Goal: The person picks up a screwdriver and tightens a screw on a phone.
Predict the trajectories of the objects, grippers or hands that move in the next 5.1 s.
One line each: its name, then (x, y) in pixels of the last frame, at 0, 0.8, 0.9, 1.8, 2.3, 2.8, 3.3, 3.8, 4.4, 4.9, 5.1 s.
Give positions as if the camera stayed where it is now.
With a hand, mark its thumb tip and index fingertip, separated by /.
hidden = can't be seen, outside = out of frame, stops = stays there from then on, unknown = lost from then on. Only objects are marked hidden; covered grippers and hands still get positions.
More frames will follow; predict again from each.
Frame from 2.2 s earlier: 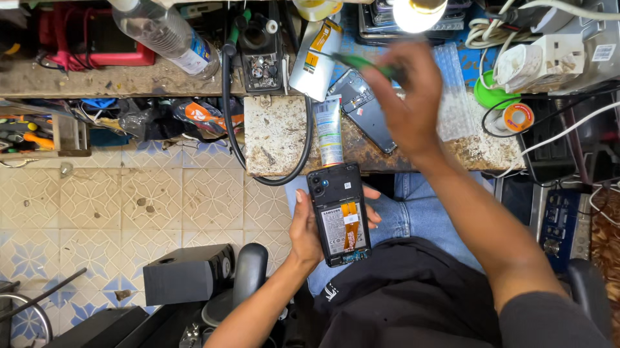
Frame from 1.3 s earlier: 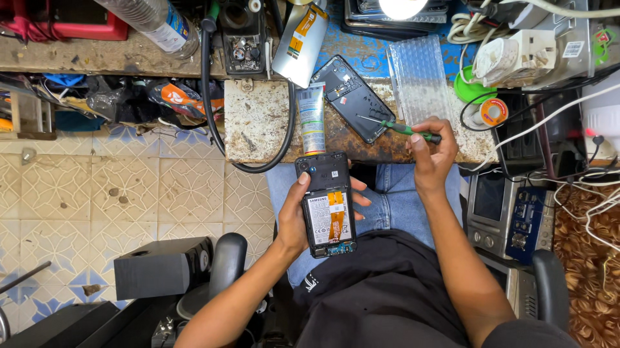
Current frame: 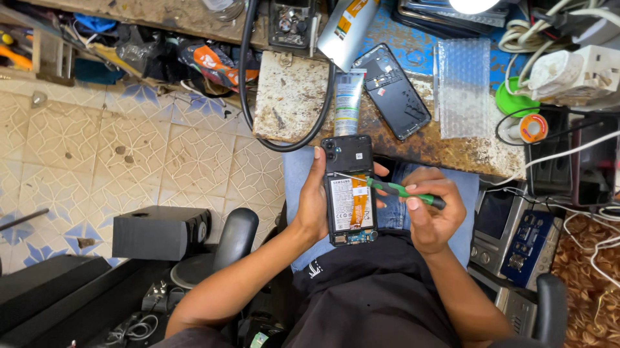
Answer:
opened black smartphone with exposed battery: (350, 190) (349, 193) (349, 193) (349, 193) (350, 195) (353, 206) (353, 210) (356, 213) (359, 215) (365, 216) (359, 205)
green and black screwdriver: (393, 189) (385, 189) (385, 190) (388, 194) (384, 203) (372, 200) (366, 202) (367, 204) (376, 206) (395, 211) (447, 192)
left hand: (316, 148)/(383, 163) (321, 146)/(387, 168) (320, 144)/(388, 167) (323, 148)/(384, 167) (335, 157)/(372, 153) (339, 162)/(380, 156) (339, 163)/(382, 163) (343, 165)/(383, 160) (345, 170)/(383, 164) (351, 169)/(390, 165) (331, 156)/(385, 151)
right hand: (412, 194)/(410, 191) (404, 196)/(404, 195) (404, 198)/(405, 197) (407, 201)/(404, 201) (396, 214)/(395, 205) (359, 210)/(413, 220) (364, 214)/(398, 215) (387, 209)/(392, 216) (377, 215)/(404, 215) (391, 225)/(408, 209) (439, 201)/(450, 189)

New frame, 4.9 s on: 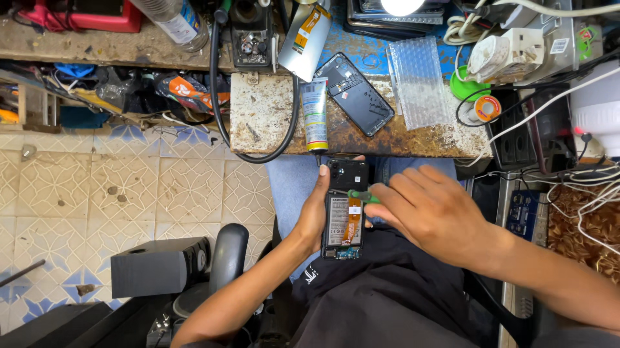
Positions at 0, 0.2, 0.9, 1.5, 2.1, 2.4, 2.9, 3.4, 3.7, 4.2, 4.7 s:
opened black smartphone with exposed battery: (345, 210) (338, 200) (340, 195) (338, 196) (335, 198) (337, 199) (338, 199) (337, 199) (337, 198) (339, 201) (342, 201)
green and black screwdriver: (366, 197) (411, 172) (419, 112) (424, 122) (419, 188) (418, 189) (417, 189) (419, 187) (427, 186) (417, 187) (419, 191)
left hand: (324, 167)/(361, 159) (304, 158)/(354, 147) (306, 155)/(374, 178) (303, 154)/(373, 175) (340, 167)/(361, 172) (343, 171)/(367, 171) (341, 174)/(369, 171) (343, 175)/(369, 171) (339, 168)/(366, 158) (339, 173)/(366, 156) (343, 170)/(374, 155)
right hand: (365, 211)/(377, 193) (407, 183)/(413, 169) (428, 115)/(426, 112) (446, 125)/(440, 121) (441, 196)/(448, 191) (438, 197)/(446, 193) (436, 196)/(444, 192) (438, 191)/(445, 190) (447, 191)/(455, 188) (432, 193)/(439, 194) (429, 198)/(436, 197)

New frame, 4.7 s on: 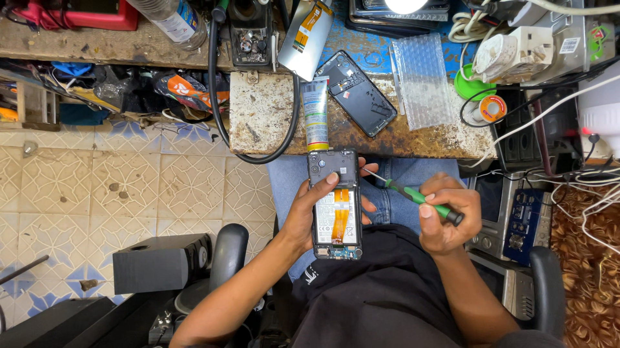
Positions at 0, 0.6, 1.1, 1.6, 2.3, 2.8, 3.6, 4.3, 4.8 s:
opened black smartphone with exposed battery: (335, 205) (338, 204) (334, 199) (334, 202) (327, 195) (324, 194) (324, 192) (322, 192) (332, 192)
green and black screwdriver: (414, 195) (406, 198) (421, 213) (409, 211) (398, 194) (394, 184) (390, 186) (389, 181) (424, 102)
left hand: (336, 174)/(369, 158) (342, 176)/(370, 160) (313, 162)/(359, 153) (315, 172)/(367, 173) (309, 170)/(354, 165) (308, 170)/(352, 166) (305, 167)/(350, 164) (302, 165)/(349, 163) (306, 151)/(366, 158)
right hand: (424, 203)/(431, 201) (413, 208)/(416, 206) (429, 223)/(435, 219) (416, 219)/(421, 217) (395, 204)/(407, 189) (402, 188)/(413, 188) (393, 192)/(397, 180) (393, 180)/(402, 180) (428, 98)/(434, 98)

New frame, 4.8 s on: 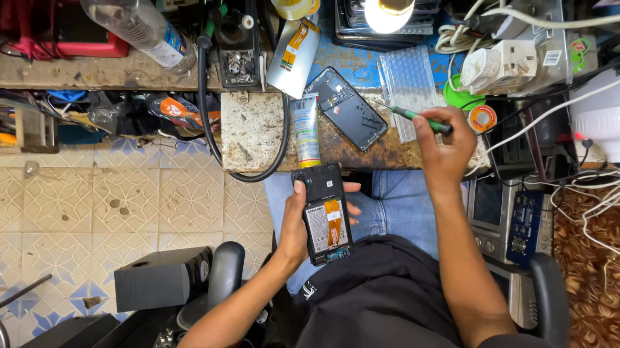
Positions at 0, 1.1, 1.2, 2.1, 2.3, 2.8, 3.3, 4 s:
green and black screwdriver: (414, 117) (386, 188) (382, 190) (393, 192) (395, 194) (399, 198) (410, 208) (390, 213)
left hand: (295, 174)/(356, 177) (292, 179)/(345, 168) (292, 180)/(349, 170) (292, 190)/(340, 163) (294, 189)/(342, 164) (303, 199)/(345, 169) (298, 196)/(339, 163) (313, 207)/(336, 170)
right hand: (417, 113)/(423, 112) (403, 192)/(405, 189) (399, 193)/(402, 190) (404, 193)/(407, 192) (404, 196)/(407, 195) (408, 197)/(411, 198) (424, 213)/(428, 210) (390, 221)/(400, 213)

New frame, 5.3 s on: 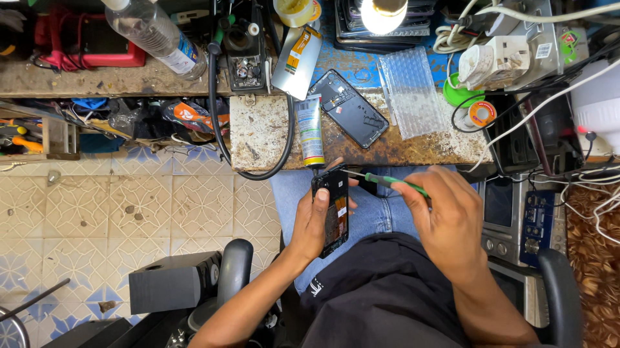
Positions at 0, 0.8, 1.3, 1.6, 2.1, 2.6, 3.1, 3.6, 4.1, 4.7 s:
opened black smartphone with exposed battery: (332, 210) (327, 207) (329, 208) (326, 206) (324, 200) (323, 200) (322, 199) (322, 201) (321, 205) (323, 213)
green and black screwdriver: (389, 181) (385, 183) (387, 182) (416, 154) (382, 126) (414, 138) (405, 115) (405, 116) (395, 165) (376, 170)
left hand: (322, 187)/(350, 168) (317, 180)/(352, 173) (318, 184)/(353, 179) (303, 172)/(353, 168) (301, 170)/(341, 157) (301, 171)/(332, 149) (292, 162)/(348, 161) (292, 164)/(349, 164) (296, 173)/(336, 152) (316, 187)/(342, 159)
right hand: (395, 184)/(405, 186) (385, 192)/(389, 175) (388, 186)/(391, 174) (420, 153)/(424, 146) (379, 130)/(374, 134) (423, 107)/(405, 128) (408, 111)/(411, 108) (409, 111)/(413, 109) (411, 164)/(414, 159) (390, 169)/(395, 165)

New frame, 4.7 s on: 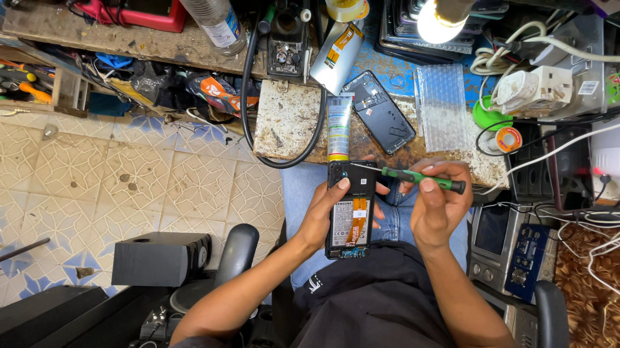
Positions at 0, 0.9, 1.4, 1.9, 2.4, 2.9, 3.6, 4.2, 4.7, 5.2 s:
green and black screwdriver: (410, 176) (410, 177) (410, 181) (409, 178) (408, 184) (409, 192) (409, 193) (412, 190) stops
left hand: (349, 183)/(375, 160) (348, 183)/(375, 159) (350, 183)/(375, 159) (348, 183)/(374, 158) (351, 182)/(375, 168) (359, 187)/(373, 169) (360, 186)/(374, 174) (366, 183)/(385, 185) stops
right hand: (425, 177)/(428, 174) (426, 178)/(430, 177) (425, 183)/(430, 180) (426, 182)/(431, 180) (418, 189)/(422, 185) (419, 198)/(421, 194) (409, 202)/(421, 186) (418, 197)/(430, 198) (416, 197)/(425, 186) (416, 196)/(429, 191)

